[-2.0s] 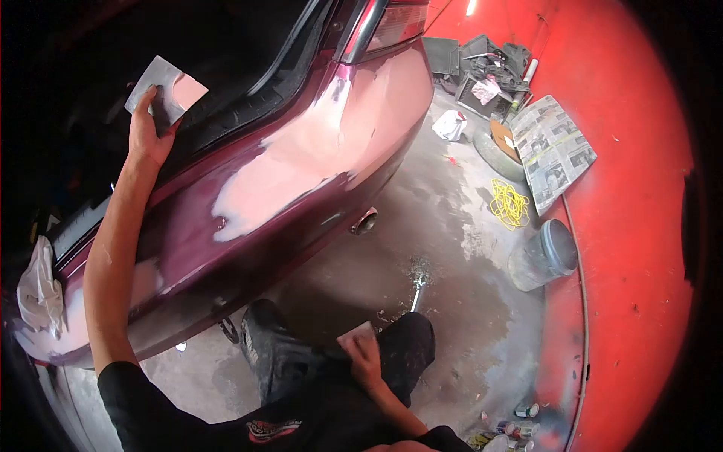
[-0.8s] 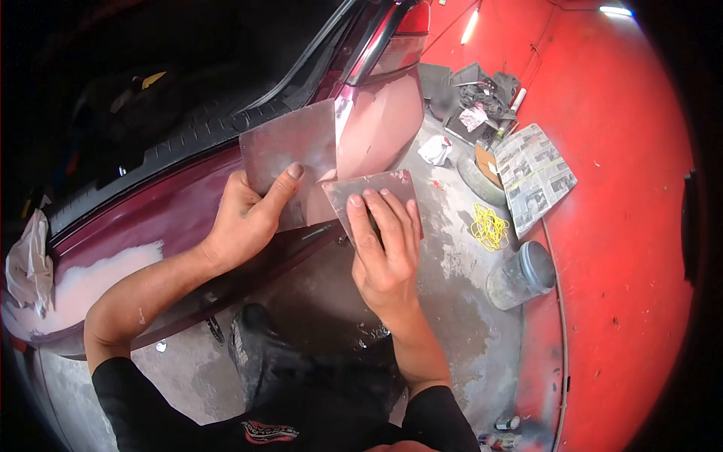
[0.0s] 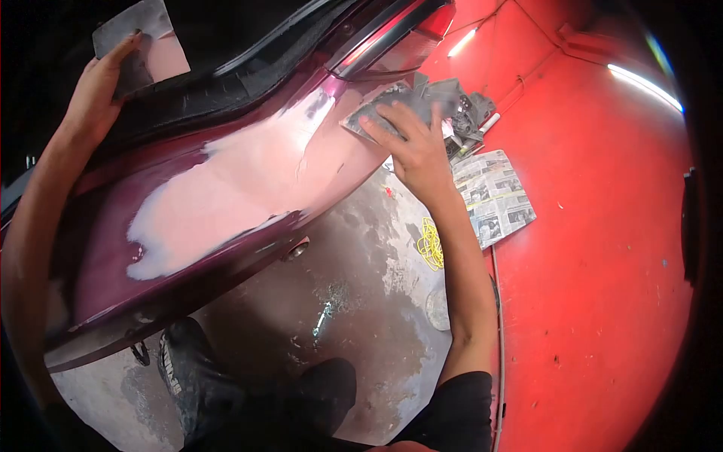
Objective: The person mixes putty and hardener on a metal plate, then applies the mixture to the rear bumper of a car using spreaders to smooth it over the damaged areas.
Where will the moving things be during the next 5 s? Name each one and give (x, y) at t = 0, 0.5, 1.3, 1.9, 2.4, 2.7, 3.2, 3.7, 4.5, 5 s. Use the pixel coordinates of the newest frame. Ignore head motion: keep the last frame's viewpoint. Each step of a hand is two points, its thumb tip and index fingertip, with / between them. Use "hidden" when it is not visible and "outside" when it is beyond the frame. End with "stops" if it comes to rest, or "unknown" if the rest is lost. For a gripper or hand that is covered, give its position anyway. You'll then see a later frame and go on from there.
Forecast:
metal putty spreader: (382, 113) (387, 119) (396, 116) (398, 112) (383, 116) (403, 126) (387, 127) (380, 118) (386, 129) (387, 270)
right hand: (400, 139)/(365, 121) (405, 146)/(367, 134) (409, 139)/(375, 124) (410, 136)/(379, 117) (393, 139)/(362, 122) (418, 147)/(383, 130) (393, 154)/(360, 138) (384, 142)/(353, 125) (393, 158)/(358, 147) (399, 276)/(413, 262)

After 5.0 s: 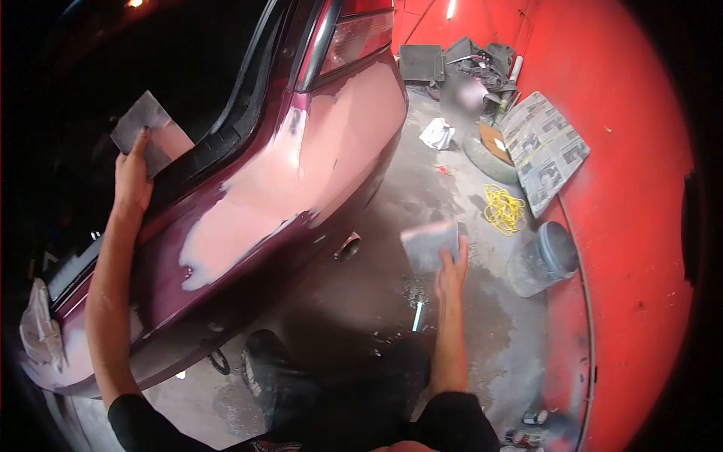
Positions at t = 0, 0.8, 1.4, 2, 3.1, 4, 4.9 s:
metal putty spreader: (430, 245) (377, 341) (381, 327) (426, 214) (400, 281) (352, 112) (389, 280)
left hand: (143, 129)/(151, 128) (143, 129)/(148, 128) (145, 131)/(153, 129) (151, 129)/(165, 132) (150, 129)/(159, 129) (150, 130)/(164, 131) (157, 129)/(169, 128)
right hand: (443, 249)/(455, 230) (388, 338)/(388, 331) (391, 326)/(391, 319) (429, 219)/(435, 206) (409, 287)/(414, 280) (366, 133)/(353, 106) (384, 253)/(386, 245)

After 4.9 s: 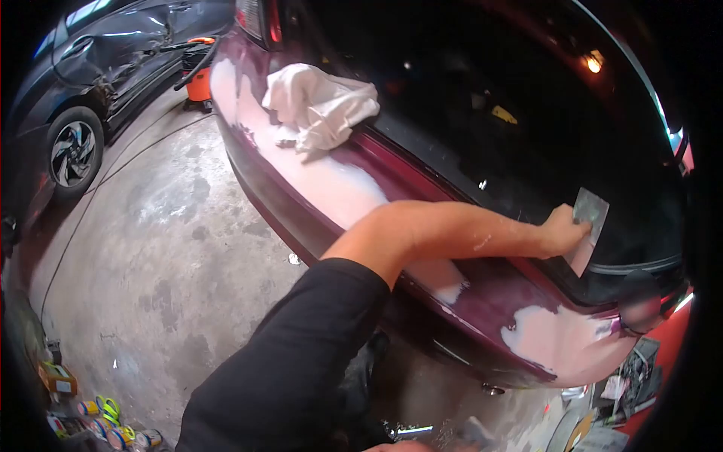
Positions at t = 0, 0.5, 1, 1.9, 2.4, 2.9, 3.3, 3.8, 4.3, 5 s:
metal plate with pink putty: (586, 229) (585, 224) (354, 33) (416, 92) (548, 129) (545, 150) (551, 157) (557, 158) (557, 163) (556, 165)
metal putty spreader: (477, 432) (434, 420) (440, 433) (433, 429) (418, 436) (402, 430) (402, 427) (408, 420) (405, 421) (404, 425)
white rag: (319, 107) (319, 107) (319, 107) (327, 111) (356, 109) stops
left hand: (588, 225)/(584, 230) (586, 217)/(580, 222) (372, 52)/(371, 46) (422, 81)/(422, 95) (546, 139)/(533, 138) (541, 161)/(528, 151) (546, 167)/(534, 163) (542, 169)/(533, 165) (539, 174)/(535, 170) (541, 172)/(528, 168)
right hand: (501, 419)/(504, 416) (463, 400)/(468, 398) (444, 422)/(447, 422) (420, 436)/(434, 433) (422, 442)/(419, 432) (409, 436)/(409, 432) (408, 433)/(410, 430) (412, 422)/(410, 418) (414, 418)/(410, 415) (412, 427)/(407, 422)

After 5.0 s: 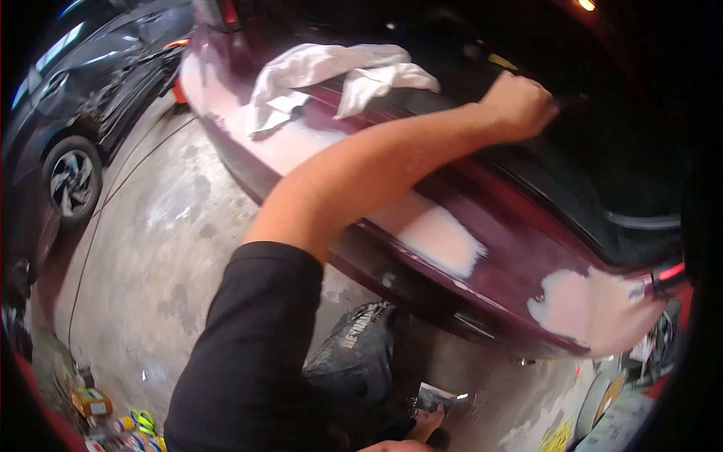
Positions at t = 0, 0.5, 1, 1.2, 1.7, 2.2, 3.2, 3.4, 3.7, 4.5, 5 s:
metal plate with pink putty: (568, 104) (562, 99) (569, 104) (569, 100) (567, 101) (565, 101) (561, 100) (561, 99) (559, 100) (557, 96) (554, 95)
metal putty spreader: (435, 401) (430, 399) (431, 400) (434, 397) (434, 395) (431, 394) (479, 410) (576, 421) (645, 356) (586, 430) (433, 399)
left hand: (553, 114)/(537, 111) (558, 111)/(545, 105) (557, 113)/(535, 114) (553, 113)/(541, 111) (553, 114)/(542, 109) (558, 115)/(540, 109) (557, 111)/(543, 103) (556, 108)/(545, 103) (553, 107)/(541, 104) (560, 103)/(545, 96) (558, 103)/(534, 93)
right hand: (442, 402)/(438, 398) (438, 404)/(437, 402) (438, 402)/(435, 397) (433, 400)/(440, 396) (426, 408)/(441, 399) (424, 403)/(435, 396) (480, 417)/(484, 414) (569, 426)/(579, 422) (634, 380)/(645, 356) (585, 441)/(592, 433) (437, 405)/(437, 402)

